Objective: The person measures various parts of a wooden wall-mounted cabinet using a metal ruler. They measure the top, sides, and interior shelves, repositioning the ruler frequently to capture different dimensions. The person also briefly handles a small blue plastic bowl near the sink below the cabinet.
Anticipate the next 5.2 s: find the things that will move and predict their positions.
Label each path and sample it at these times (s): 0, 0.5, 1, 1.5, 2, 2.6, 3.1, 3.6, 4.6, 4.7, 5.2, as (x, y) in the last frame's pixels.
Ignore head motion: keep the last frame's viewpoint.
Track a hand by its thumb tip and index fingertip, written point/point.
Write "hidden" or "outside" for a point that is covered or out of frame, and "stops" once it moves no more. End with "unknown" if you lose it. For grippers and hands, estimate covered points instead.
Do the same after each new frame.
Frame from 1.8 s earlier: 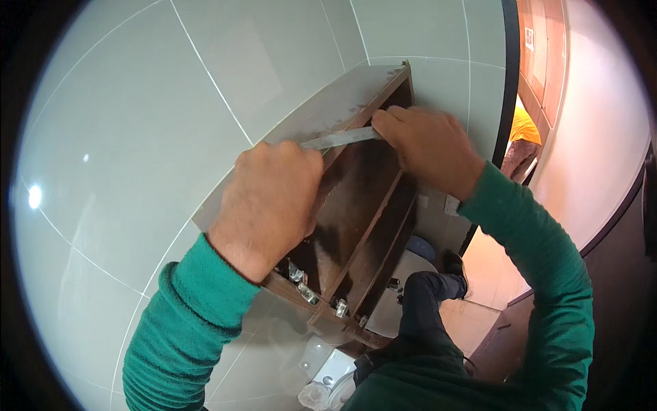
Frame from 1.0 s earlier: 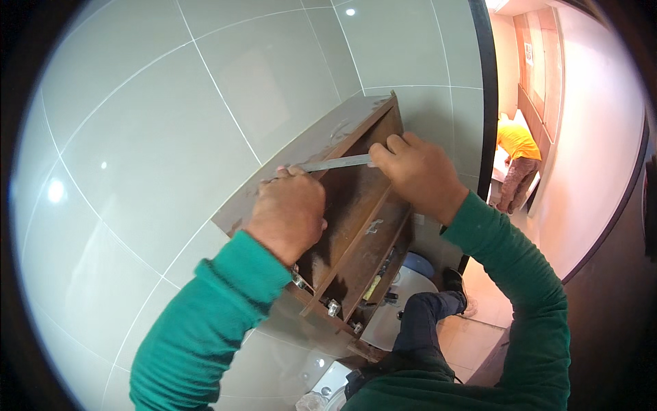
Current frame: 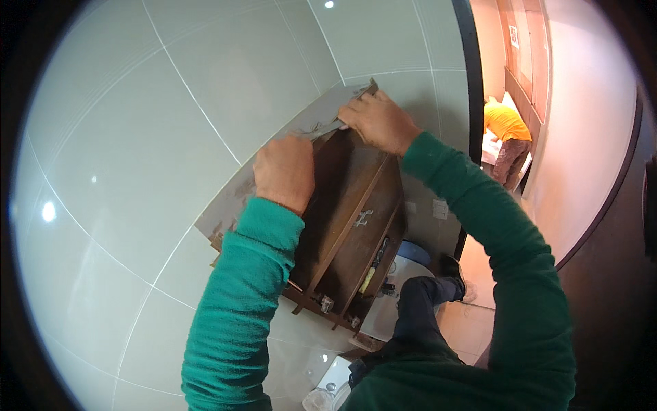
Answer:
metal ruler: (322, 130) (339, 126) (345, 119) (336, 120) (346, 114) (344, 109) (357, 105) (348, 101) (372, 96) (370, 96) (364, 93)
left hand: (294, 164)/(294, 162) (305, 154)/(304, 153) (317, 141)/(315, 141) (307, 152)/(306, 148) (318, 140)/(318, 135) (330, 150)/(321, 135) (330, 127)/(328, 123) (327, 126)/(325, 121) (343, 119)/(342, 110) (343, 120)/(343, 110) (340, 130)/(336, 117)
right hand: (350, 121)/(350, 115) (376, 124)/(375, 120) (377, 116)/(369, 110) (371, 117)/(365, 111) (378, 113)/(374, 108) (372, 101)/(369, 95) (385, 101)/(382, 98) (370, 96)/(367, 89) (403, 95)/(404, 94) (397, 93)/(397, 90) (389, 89)/(388, 84)

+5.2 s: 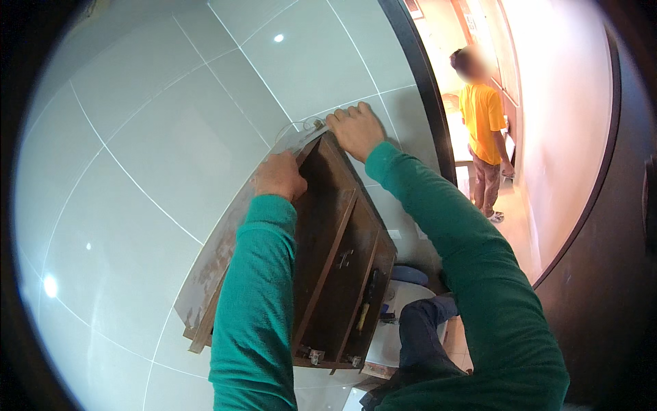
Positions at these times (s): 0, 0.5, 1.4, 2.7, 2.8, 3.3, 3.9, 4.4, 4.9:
metal ruler: (310, 139) (313, 135) (234, 97) (214, 232) (214, 234) (213, 237) (197, 209) (276, 290) (304, 241)
thin curly edge-banding shaving: (301, 125) (301, 125) (283, 87) hidden hidden hidden hidden hidden hidden
left hand: (292, 185)/(287, 171) (293, 173)/(291, 162) (204, 128)/(199, 131) (191, 276)/(188, 286) (191, 277)/(188, 285) (189, 277)/(187, 279) (175, 279)/(185, 276) (237, 325)/(239, 311) (338, 279)/(327, 228)
right hand: (336, 126)/(335, 120) (338, 124)/(337, 121) (303, 72)/(317, 50) (314, 81)/(301, 91) (308, 80)/(299, 91) (295, 79)/(298, 88) (475, 269)/(481, 270) (368, 260)/(369, 180) (383, 245)/(372, 233)

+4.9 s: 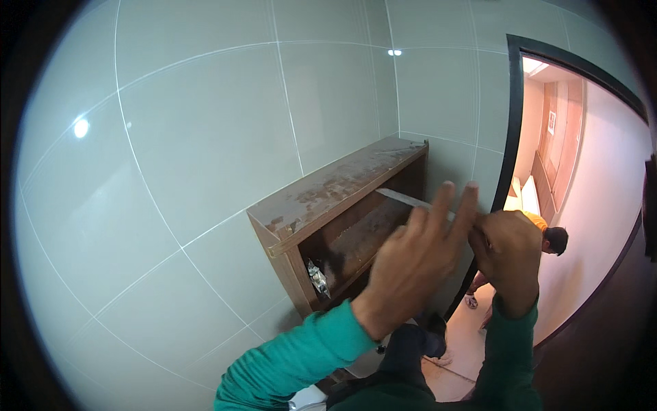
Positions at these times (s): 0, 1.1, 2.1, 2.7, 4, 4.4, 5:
metal ruler: (426, 207) (386, 185) (369, 197) (370, 193) (363, 199) (356, 205) (347, 208)
left hand: (442, 237)/(460, 201) (397, 219)/(401, 186) (369, 246)/(375, 210) (407, 235)/(395, 217) (378, 246)/(379, 222) (373, 256)/(369, 232) (335, 254)/(343, 228)
right hand: (473, 230)/(473, 218) (341, 148)/(349, 153) (329, 151)/(340, 151) (311, 156)/(323, 163) (313, 162)/(320, 163) (306, 168)/(315, 166) (310, 163)/(319, 161)

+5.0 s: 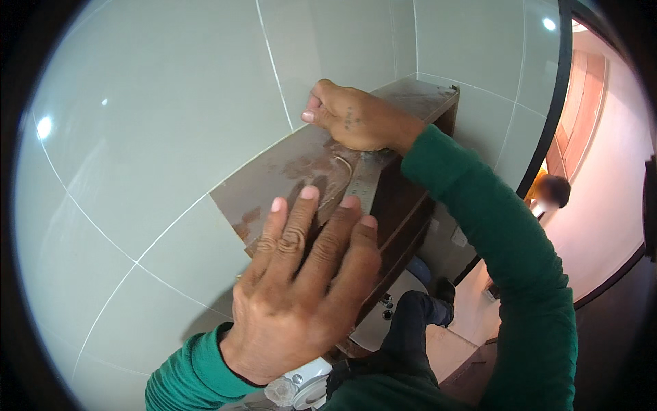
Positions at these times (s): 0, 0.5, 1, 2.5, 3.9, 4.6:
metal ruler: (363, 181) (353, 188) (356, 200) (342, 244) (326, 257) (324, 260)
left hand: (350, 258)/(364, 222) (351, 283)/(364, 245) (340, 286)/(353, 262) (353, 335)/(350, 320) (346, 342)/(334, 333) (329, 327)/(337, 337)
right hand: (303, 114)/(315, 110) (287, 113)/(301, 110) (292, 118)/(311, 112) (266, 150)/(296, 159) (246, 162)/(273, 163) (258, 105)/(268, 138)

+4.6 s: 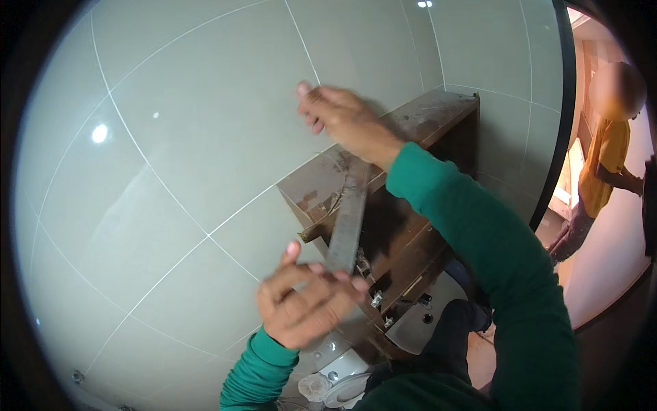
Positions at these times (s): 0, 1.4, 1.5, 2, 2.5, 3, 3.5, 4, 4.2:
metal ruler: (350, 216) (381, 138) (378, 133) (354, 151) (390, 159) (358, 149) (362, 140) (421, 150) (403, 132)
curved strip of wood edge banding: (340, 189) (378, 214) (374, 231) (387, 245) (363, 235) (277, 250) hidden hidden hidden
left hand: (353, 286)/(356, 289) (333, 220)/(336, 221) (317, 232)/(326, 233) (325, 259)/(336, 246) (315, 250)/(318, 246) (254, 252)/(255, 257) (324, 370)/(324, 365) (359, 345)/(356, 344) (340, 328)/(339, 326)
right hand: (296, 90)/(308, 121) (357, 185)/(397, 156) (355, 184)/(396, 154) (341, 208)/(392, 151) (354, 204)/(397, 153) (346, 205)/(391, 154) (353, 195)/(392, 154) (395, 155)/(388, 169) (376, 159)/(379, 174)

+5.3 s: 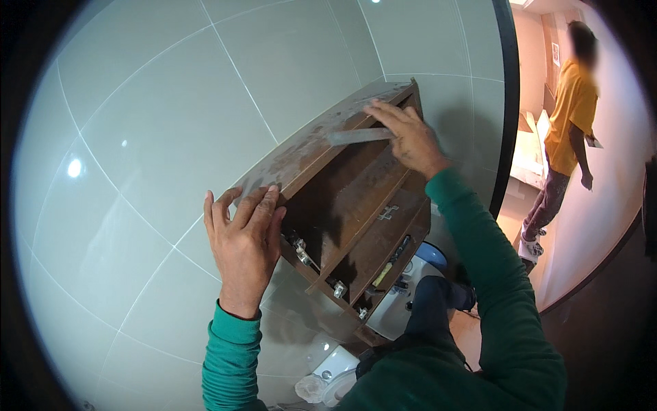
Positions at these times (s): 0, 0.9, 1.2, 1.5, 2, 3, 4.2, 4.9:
metal ruler: (368, 135) (364, 93) (364, 92) (360, 94) (428, 64) (398, 101) (386, 198) (399, 250)
left hand: (275, 211)/(275, 187) (276, 210)/(276, 187) (275, 210)/(275, 188) (275, 209)/(276, 188) (277, 209)/(278, 190) (278, 188)/(274, 185) (323, 277)/(313, 281) (394, 294)/(393, 289)
right hand: (397, 135)/(370, 107) (372, 116)/(371, 112) (370, 115)/(370, 113) (369, 115)/(369, 113) (426, 86)/(430, 80) (415, 110)/(397, 85) (353, 227)/(373, 201) (405, 226)/(373, 235)

